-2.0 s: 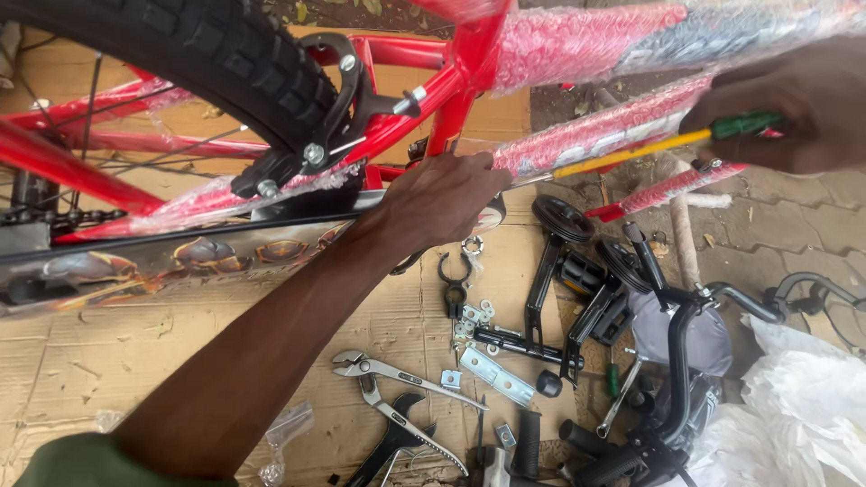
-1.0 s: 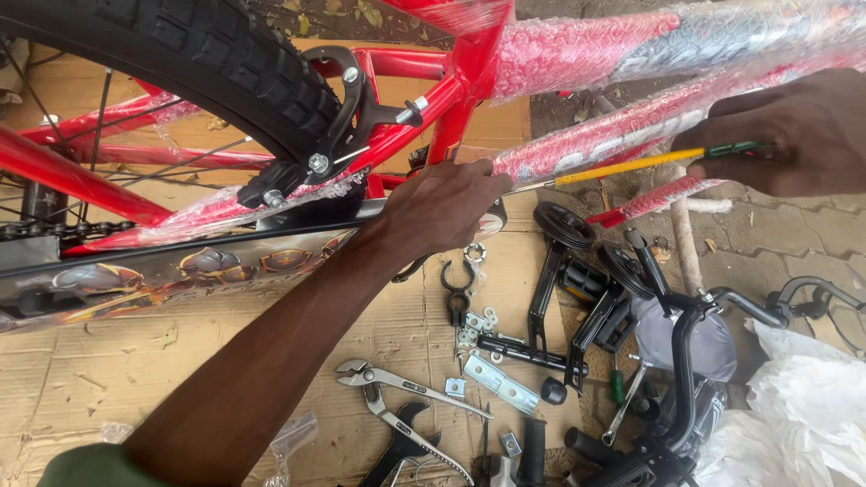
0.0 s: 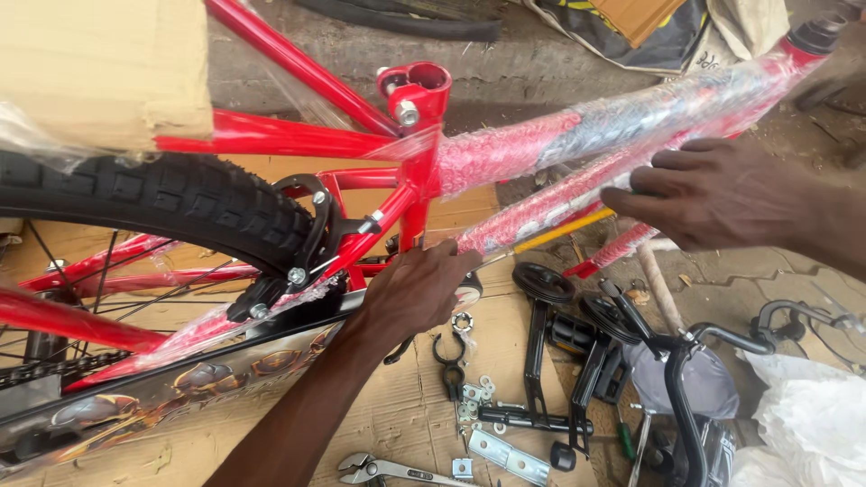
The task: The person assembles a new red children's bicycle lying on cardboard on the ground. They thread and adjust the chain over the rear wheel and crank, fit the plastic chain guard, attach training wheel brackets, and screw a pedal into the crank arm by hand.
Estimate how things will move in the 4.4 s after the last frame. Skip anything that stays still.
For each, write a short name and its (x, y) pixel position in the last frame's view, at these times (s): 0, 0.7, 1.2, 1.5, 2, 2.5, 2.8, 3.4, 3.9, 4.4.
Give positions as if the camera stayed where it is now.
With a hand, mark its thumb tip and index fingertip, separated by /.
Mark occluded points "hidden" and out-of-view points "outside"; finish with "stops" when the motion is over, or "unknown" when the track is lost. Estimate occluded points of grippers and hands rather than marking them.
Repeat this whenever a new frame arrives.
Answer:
yellow screwdriver with green handle: (582, 223) (583, 212) (579, 217) (577, 217) (575, 212) (575, 218) (573, 216) (567, 212) (561, 323) (444, 340)
red children's bicycle: (410, 233) (410, 233) (408, 229) (406, 228) (405, 231) (406, 228) (406, 229) (410, 227) (416, 212) (420, 213)
right hand: (652, 225)/(602, 194) (612, 213)/(628, 206) (634, 209)/(588, 186) (625, 207)/(591, 188) (615, 212)/(607, 191) (615, 205)/(569, 194) (609, 198)/(578, 191) (599, 208)/(598, 193) (591, 351)/(585, 338) (558, 188)/(571, 167)

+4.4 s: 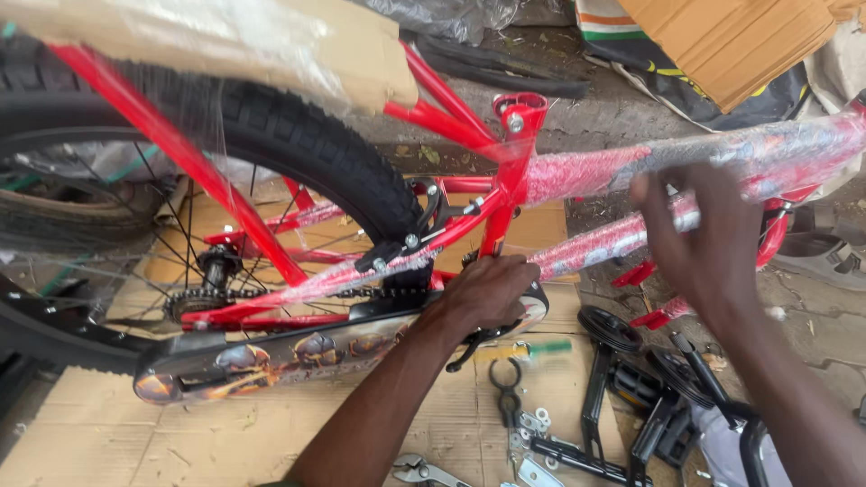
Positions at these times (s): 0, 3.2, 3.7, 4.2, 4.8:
red children's bicycle: (494, 233) (494, 271) (465, 232) (479, 221) (473, 212)
right hand: (632, 210)/(645, 194) (694, 274)/(713, 264) (655, 231)/(679, 216) (660, 239)/(681, 223) (538, 308)/(528, 287)

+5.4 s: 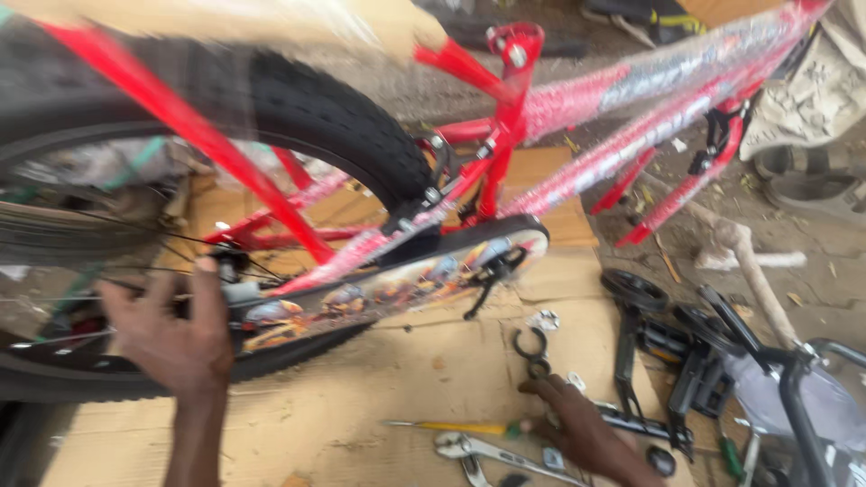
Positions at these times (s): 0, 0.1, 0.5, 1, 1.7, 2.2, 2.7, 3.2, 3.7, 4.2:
red children's bicycle: (495, 176) (493, 181) (490, 180) (489, 184) (491, 179) (488, 187) (485, 191) (487, 184) (486, 181) (491, 175)
left hand: (203, 274)/(193, 294) (207, 265)/(195, 292) (211, 265)/(198, 287) (201, 275)/(193, 294) (197, 275)/(183, 299) (191, 281)/(180, 310) (183, 290)/(178, 315) (179, 292)/(169, 322) (194, 282)/(184, 309) (265, 293)/(204, 281)
right hand: (530, 415)/(529, 388) (507, 380)/(503, 366) (490, 294)/(464, 307) (492, 293)/(473, 304) (488, 291)/(470, 300) (479, 292)/(475, 312) (464, 302)/(476, 306) (479, 302)/(495, 302) (483, 293)/(497, 301) (491, 296)/(499, 298)

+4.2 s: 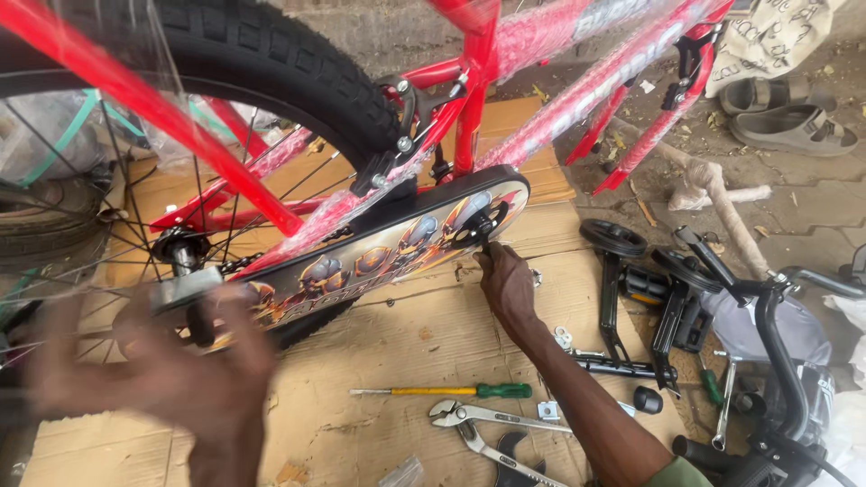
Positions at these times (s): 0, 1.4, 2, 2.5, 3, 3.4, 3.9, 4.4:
black plastic pedal: (644, 287) (642, 286) (653, 282) (570, 332) (530, 374) stops
black plastic pedal: (694, 329) (694, 329) (694, 329) (694, 329) (696, 325) (698, 322) (700, 318) (590, 277)
training wheel with black bracket: (675, 304) (675, 304) (675, 304) (675, 304) (683, 315) (678, 295) (665, 292) (663, 290)
left hand: (242, 268)/(168, 261) (235, 158)/(202, 148) (232, 167)/(254, 221) (222, 176)/(233, 211) (229, 184)/(193, 192) (247, 138)/(233, 152) (247, 129)/(222, 138) (240, 152)/(184, 148)
right hand: (479, 254)/(487, 256) (635, 306)/(653, 276) (670, 302)/(667, 283) (574, 342)/(565, 329) (678, 331)/(712, 318) (678, 327)/(695, 330) (680, 326)/(699, 312) (613, 277)/(598, 260)

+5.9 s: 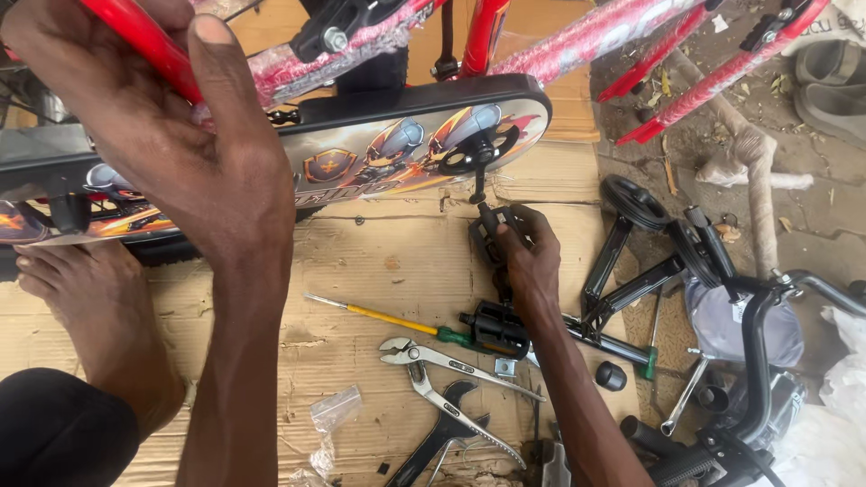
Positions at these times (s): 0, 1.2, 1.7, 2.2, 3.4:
red children's bicycle: (482, 30) (489, 31) (502, 31) (495, 10) (501, 16)
black plastic pedal: (495, 238) (459, 257) (428, 205) (456, 206) (476, 212)
left hand: (154, 39)/(119, 1) (113, 24)/(104, 90) (118, 41)/(114, 100) outside (439, 181)/(462, 180)
right hand: (501, 226)/(510, 209) (471, 177)/(473, 195) (459, 173)/(421, 193) (486, 148)/(436, 161) (521, 186)/(455, 195)

